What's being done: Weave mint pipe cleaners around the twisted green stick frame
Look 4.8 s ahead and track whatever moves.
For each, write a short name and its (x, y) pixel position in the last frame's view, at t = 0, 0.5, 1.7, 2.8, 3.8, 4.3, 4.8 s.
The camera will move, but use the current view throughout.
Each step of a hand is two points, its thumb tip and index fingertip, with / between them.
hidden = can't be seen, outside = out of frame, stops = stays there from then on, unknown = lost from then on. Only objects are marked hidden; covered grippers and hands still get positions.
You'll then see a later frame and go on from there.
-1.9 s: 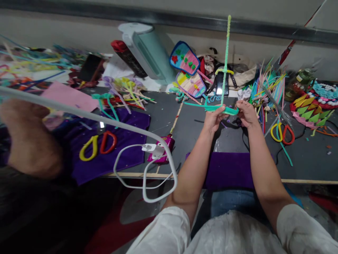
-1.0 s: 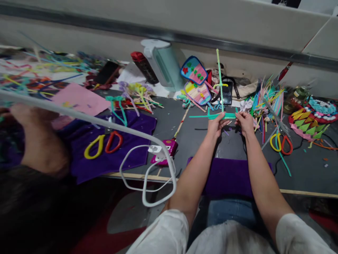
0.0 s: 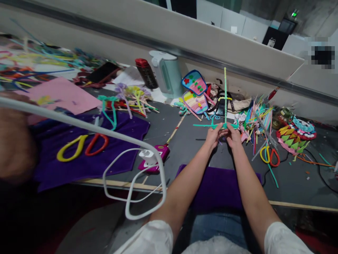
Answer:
left hand: (224, 123)/(223, 124) (225, 123)/(224, 127) (218, 122)/(216, 124) (218, 123)/(215, 125) (221, 124)/(217, 126) (216, 121)/(215, 124) (217, 121)/(215, 124)

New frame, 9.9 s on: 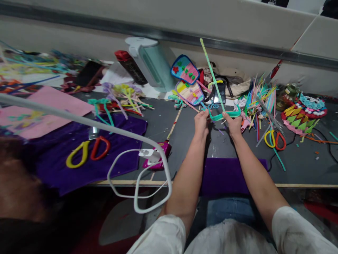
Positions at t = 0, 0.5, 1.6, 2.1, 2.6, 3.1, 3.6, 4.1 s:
left hand: (210, 107)/(210, 112) (210, 108)/(207, 113) (211, 113)/(210, 110) (211, 113)/(210, 109) (211, 112)/(207, 107) (216, 113)/(206, 103) (214, 110)/(210, 112) (208, 107)/(206, 112)

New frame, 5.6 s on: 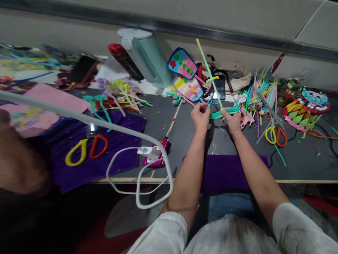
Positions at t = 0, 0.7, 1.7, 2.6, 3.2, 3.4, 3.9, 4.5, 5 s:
left hand: (209, 109)/(208, 106) (210, 107)/(206, 105) (211, 105)/(207, 107) (207, 102)/(204, 108) (209, 108)/(208, 107) (208, 107)/(208, 106) (209, 104)/(204, 101) (213, 104)/(209, 105) (208, 102)/(204, 104)

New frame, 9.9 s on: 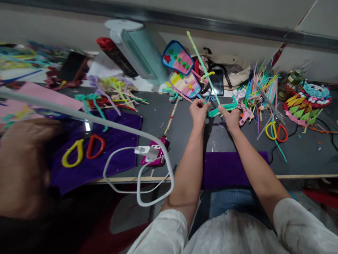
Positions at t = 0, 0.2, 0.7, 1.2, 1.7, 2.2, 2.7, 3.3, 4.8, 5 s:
left hand: (210, 102)/(206, 104) (207, 103)/(204, 104) (209, 103)/(207, 105) (207, 103)/(206, 103) (204, 102)/(205, 102) (205, 102)/(205, 102) (204, 104)/(204, 101) (205, 101)/(203, 93) (205, 105)/(204, 99) (205, 104)/(204, 98)

